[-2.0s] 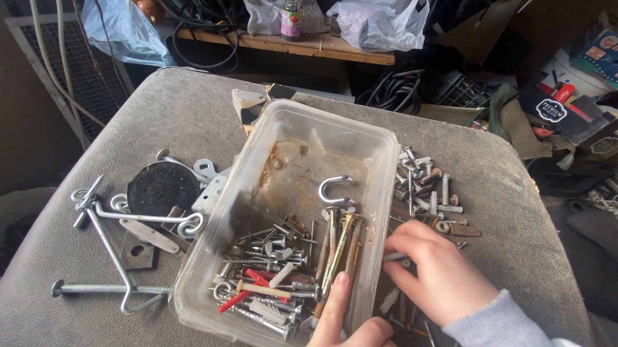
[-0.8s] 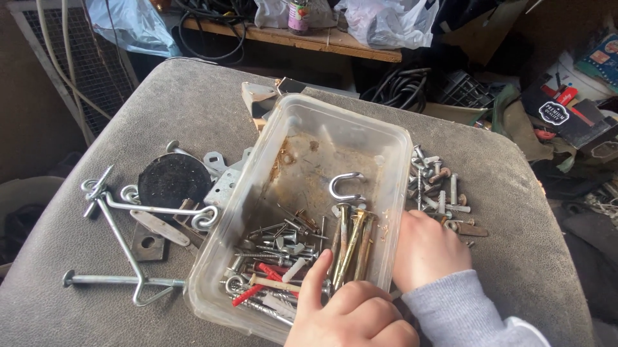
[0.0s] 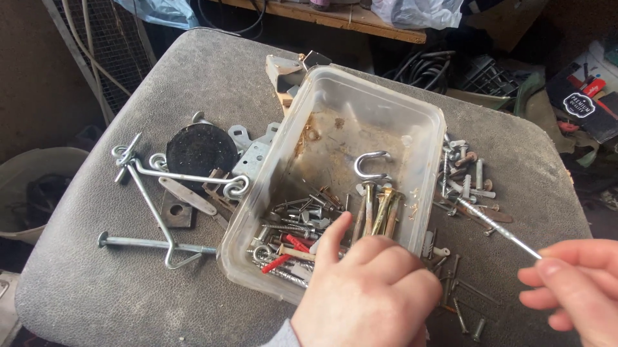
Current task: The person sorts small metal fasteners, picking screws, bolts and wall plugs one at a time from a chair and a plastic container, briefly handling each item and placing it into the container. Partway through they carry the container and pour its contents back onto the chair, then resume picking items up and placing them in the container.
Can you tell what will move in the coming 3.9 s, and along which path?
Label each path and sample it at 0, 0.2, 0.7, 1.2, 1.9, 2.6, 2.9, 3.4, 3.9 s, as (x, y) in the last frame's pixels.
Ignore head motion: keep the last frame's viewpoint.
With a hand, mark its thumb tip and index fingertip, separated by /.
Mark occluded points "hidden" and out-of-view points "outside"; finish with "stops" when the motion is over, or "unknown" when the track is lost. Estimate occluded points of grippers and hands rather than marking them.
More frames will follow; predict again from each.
long silver screw: (497, 227) (481, 233) (355, 263) (309, 285) (289, 271) stops
white wall plug: hidden hidden hidden hidden hidden (466, 236) (460, 235) (423, 218) (440, 234)
left hand: (425, 310)/(415, 297) (389, 278)/(415, 238) (300, 243)/(296, 259) (256, 284)/(264, 288) (441, 311)/(432, 307) (457, 275)/(460, 245) (457, 260)/(456, 262) (419, 238)/(413, 252) (440, 252)/(433, 273)
right hand: (546, 264)/(538, 256) (540, 273)/(532, 260) (389, 280)/(387, 271) (346, 295)/(335, 281) (449, 276)/(438, 258) (471, 244)/(469, 231) (462, 243)/(457, 227) (405, 244)/(411, 256) (460, 243)/(456, 239)

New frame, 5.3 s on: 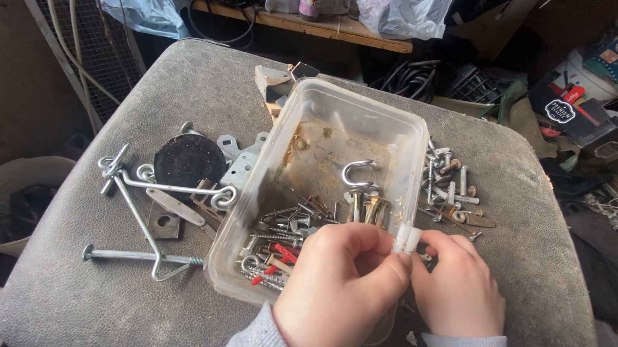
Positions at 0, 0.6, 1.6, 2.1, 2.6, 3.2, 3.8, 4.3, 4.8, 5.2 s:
white wall plug: (401, 238) (383, 224) hidden hidden (253, 260) stops
white wall plug: (412, 240) (394, 228) hidden hidden (272, 253) stops
white wall plug: hidden (424, 218) hidden hidden (263, 245) stops
left hand: (405, 259)/(398, 279) (386, 246)/(374, 264) (263, 243)/(231, 258) (359, 286)/(340, 277) (468, 346)/outside outside/(477, 320) outside (313, 313)/(319, 308) (324, 337)/(316, 325) outside
right hand: (414, 258)/(414, 244) (421, 227)/(430, 194) (289, 243)/(282, 231) (408, 244)/(402, 230) (461, 341)/(465, 329) (477, 335)/(473, 324) outside (347, 322)/(338, 306) (351, 332)/(345, 304) outside/(495, 334)

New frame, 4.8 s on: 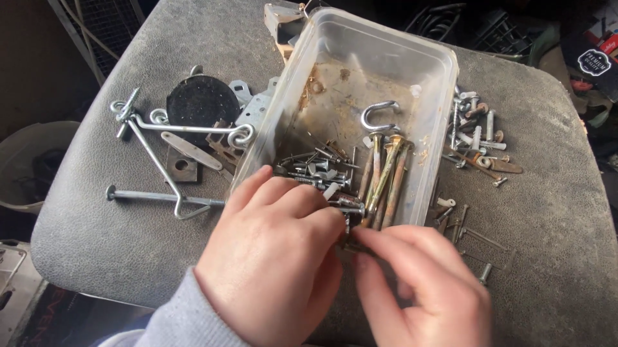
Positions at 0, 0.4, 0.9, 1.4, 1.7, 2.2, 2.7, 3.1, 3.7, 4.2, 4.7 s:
short silver bolt: (486, 274) (486, 274) hidden hidden hidden hidden (339, 158) (324, 180) (319, 202) (315, 218) (315, 218)
left hand: (335, 259)/(327, 248) (494, 329)/(474, 334) (520, 275)/(509, 286) (535, 287)/(536, 289) (542, 315)/(539, 298) (501, 312)/(473, 303) (346, 196)/(362, 89) (299, 196)/(329, 170) (313, 213)/(311, 212) (461, 253)/(453, 243) (463, 278)/(446, 255)
right hand: (361, 255)/(355, 229) (508, 280)/(507, 264) (525, 303)/(508, 276) (526, 285)/(527, 268) (522, 300)/(530, 276) (473, 302)/(462, 265) (343, 200)/(345, 172) (334, 196)/(337, 176) (336, 213)/(332, 207) (458, 252)/(454, 235) (440, 259)/(433, 243)

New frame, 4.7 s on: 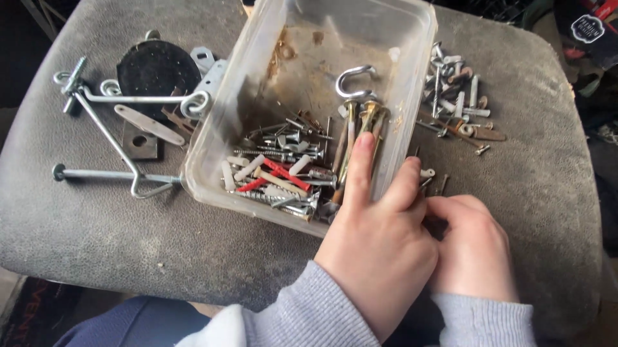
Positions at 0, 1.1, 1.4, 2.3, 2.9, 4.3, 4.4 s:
left hand: (440, 252)/(425, 230) (382, 202)/(366, 198) (373, 213)/(356, 213) (419, 215)/(419, 213) (436, 214)/(440, 195) (305, 214)/(309, 211) (308, 217)/(302, 219)
right hand: (422, 234)/(415, 219) (401, 207)/(394, 186) (415, 204)/(407, 185) (411, 214)/(402, 228) (445, 198)/(444, 194) (347, 189)/(345, 175) (326, 198)/(321, 181)

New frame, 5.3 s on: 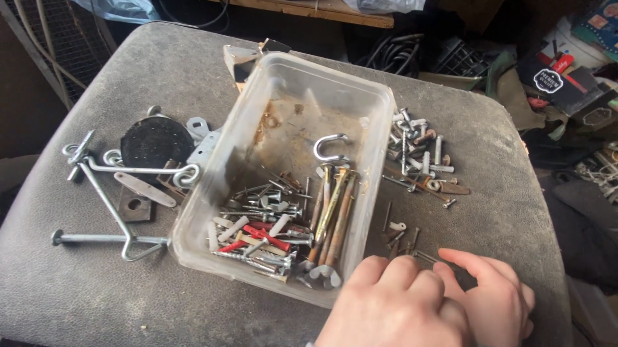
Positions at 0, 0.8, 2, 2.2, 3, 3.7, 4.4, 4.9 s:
rusty screw: hidden hidden (391, 252) (310, 239) (261, 240) hidden hidden hidden
left hand: (433, 290)/(430, 311) (436, 245)/(423, 256) (379, 263)/(365, 255) (298, 235)/(290, 240) (226, 229)/(223, 236) (432, 264)/(412, 249) (437, 216)/(424, 224) (426, 220)/(412, 231)
right hand: (440, 269)/(437, 256) (436, 265)/(440, 258) (400, 257)/(402, 249) (334, 253)/(336, 244) (280, 251)/(274, 238) (418, 261)/(419, 244) (413, 256)/(415, 253) (409, 258)/(412, 252)

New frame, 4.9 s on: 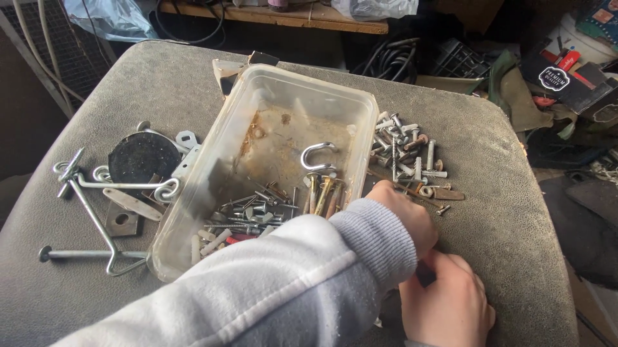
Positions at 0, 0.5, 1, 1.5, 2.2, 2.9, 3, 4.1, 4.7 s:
left hand: (422, 231)/(408, 243) (415, 230)/(401, 238) (357, 244)/(383, 229) (209, 257)/(217, 261) (288, 293)/(287, 285) (358, 300)/(355, 289) (358, 300)/(353, 288) (246, 288)/(240, 273) (225, 262)/(217, 263)
right hand: (404, 271)/(408, 265) (402, 269)/(410, 257) (386, 249)/(389, 240) (272, 282)/(273, 271) (370, 270)/(369, 260) (359, 280)/(359, 290) (373, 283)/(370, 276) (283, 282)/(281, 275) (310, 269)/(314, 240)

